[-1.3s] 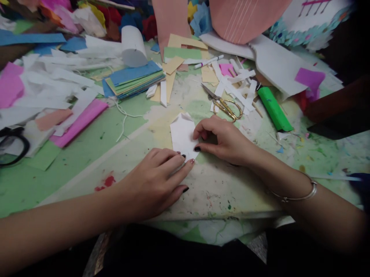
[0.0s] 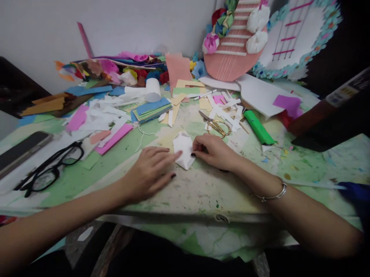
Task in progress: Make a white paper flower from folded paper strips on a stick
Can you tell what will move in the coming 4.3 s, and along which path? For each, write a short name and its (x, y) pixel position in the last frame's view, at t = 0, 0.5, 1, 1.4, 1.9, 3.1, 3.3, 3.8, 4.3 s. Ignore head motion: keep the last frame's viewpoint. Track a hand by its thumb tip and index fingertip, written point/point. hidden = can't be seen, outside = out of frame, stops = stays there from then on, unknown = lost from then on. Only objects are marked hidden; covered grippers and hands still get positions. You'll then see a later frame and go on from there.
folded white paper strip: (184, 151) (183, 147) (183, 145) (183, 142) (188, 141) (179, 136) (182, 138) stops
left hand: (170, 173)/(182, 156) (173, 141)/(182, 140) (176, 138)/(181, 139) (174, 152)/(183, 140) (176, 135)/(179, 135) (166, 137)/(165, 142) (170, 140)/(167, 145) (169, 143)/(173, 139) (171, 141)/(170, 147)
right hand: (195, 153)/(196, 153) (182, 173)/(185, 171) (183, 162)/(185, 165) (189, 157)/(188, 160) (211, 131)/(201, 127) (189, 146)/(194, 143) (187, 146)/(190, 144) (203, 139)/(199, 144) (197, 147)/(200, 138)

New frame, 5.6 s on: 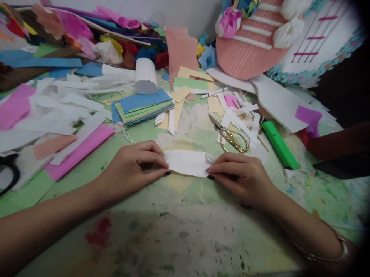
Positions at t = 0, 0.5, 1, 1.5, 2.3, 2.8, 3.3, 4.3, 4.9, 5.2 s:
left hand: (168, 168)/(168, 170) (168, 166)/(168, 169) (165, 166)/(164, 169) (167, 167)/(167, 170) (168, 163)/(168, 166) (167, 164)/(168, 166) (166, 165)/(166, 166) (180, 181)/(184, 173) (175, 182)/(184, 169) (169, 180)/(170, 178)
right hand: (215, 171)/(207, 174) (214, 172)/(210, 175) (213, 173)/(209, 170) (215, 174)/(209, 175) (212, 168)/(211, 173) (212, 170)/(211, 174) (213, 171)/(211, 174) (208, 179)/(204, 178) (205, 180)/(204, 175) (207, 182)/(206, 180)

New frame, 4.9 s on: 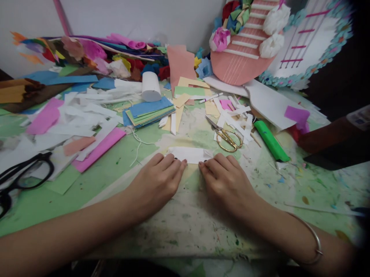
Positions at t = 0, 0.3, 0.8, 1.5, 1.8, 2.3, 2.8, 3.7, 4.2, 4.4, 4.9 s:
folded white paper strip: (190, 155) (190, 155) (190, 156) (187, 158) (186, 156) (186, 157) (178, 136) (191, 146) (193, 146) (192, 148) (191, 153)
left hand: (177, 173)/(185, 162) (172, 171)/(173, 171) (165, 169)/(172, 164) (163, 171)/(166, 172) (161, 174)/(168, 173) (161, 174)/(168, 174) (156, 135)/(150, 136) (173, 154)/(176, 150) (173, 155)/(175, 150) (172, 154)/(170, 157) (175, 160)/(177, 159)
right hand: (203, 171)/(202, 167) (205, 172)/(204, 172) (212, 178)/(209, 185) (196, 148)/(192, 150) (172, 141)/(168, 141) (175, 151)/(167, 154) (197, 130)/(199, 121) (211, 150)/(209, 147) (212, 151)/(212, 150) (211, 152)/(213, 151) (212, 156)/(209, 155)

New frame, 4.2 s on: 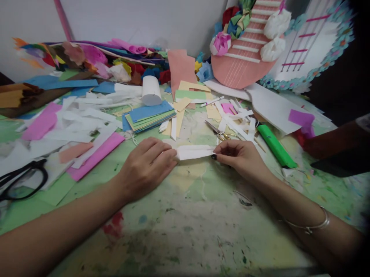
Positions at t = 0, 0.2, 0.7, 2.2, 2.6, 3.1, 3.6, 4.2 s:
folded white paper strip: (195, 152) (193, 155) (193, 160) stops
left hand: (173, 162)/(176, 156) (173, 161)/(171, 164) (176, 167)/(178, 166) stops
right hand: (215, 157)/(215, 156) (214, 158)/(216, 157) (215, 162)/(211, 161) (218, 162)/(211, 167) (218, 163)/(211, 168) (219, 167)/(211, 164) (215, 169)/(211, 163) (215, 166)/(212, 164)

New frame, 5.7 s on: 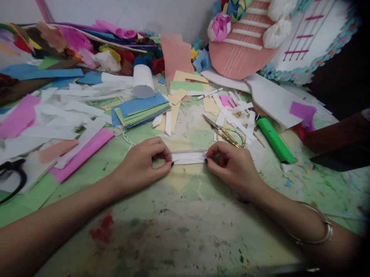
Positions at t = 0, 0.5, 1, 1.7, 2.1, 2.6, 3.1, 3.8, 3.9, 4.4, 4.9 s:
left hand: (167, 162)/(168, 163) (169, 160)/(176, 164) (175, 174)/(178, 169) (174, 177)/(184, 163) (173, 177)/(185, 163) (171, 171)/(175, 163) (171, 167)/(176, 166) (170, 168)/(181, 163) (171, 167)/(180, 163) (172, 165)/(178, 163) (171, 165)/(181, 160)
right hand: (211, 162)/(209, 160) (213, 161)/(202, 162) (210, 174)/(204, 172) (215, 180)/(202, 165) (212, 179)/(193, 161) (221, 174)/(212, 170) (214, 165)/(210, 168) (212, 163)/(204, 162) (212, 161)/(203, 156) (213, 162)/(205, 164) (215, 158)/(202, 156)

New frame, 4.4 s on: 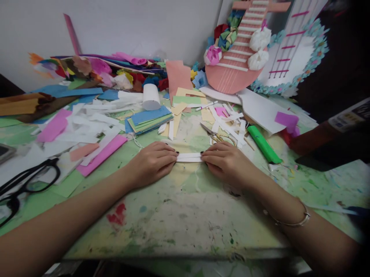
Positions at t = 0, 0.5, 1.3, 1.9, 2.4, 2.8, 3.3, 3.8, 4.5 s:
folded white paper strip: (189, 157) (189, 157) (188, 155) (189, 155) (189, 156) (189, 156) (192, 156) (189, 160) (188, 168)
left hand: (174, 163)/(179, 162) (173, 163)/(182, 159) (175, 153)/(172, 157) (175, 155)/(173, 156) (174, 158)/(175, 157) (172, 157)/(177, 154) (174, 158)/(178, 160) (177, 162)/(183, 160) (184, 170)/(187, 172)
right hand: (208, 161)/(202, 164) (209, 158)/(199, 157) (205, 152)/(206, 155) (205, 154)/(202, 152) (208, 156)/(202, 157) (207, 156)/(206, 156) (204, 159)/(203, 155) (203, 159)/(201, 158) (193, 169)/(191, 167)

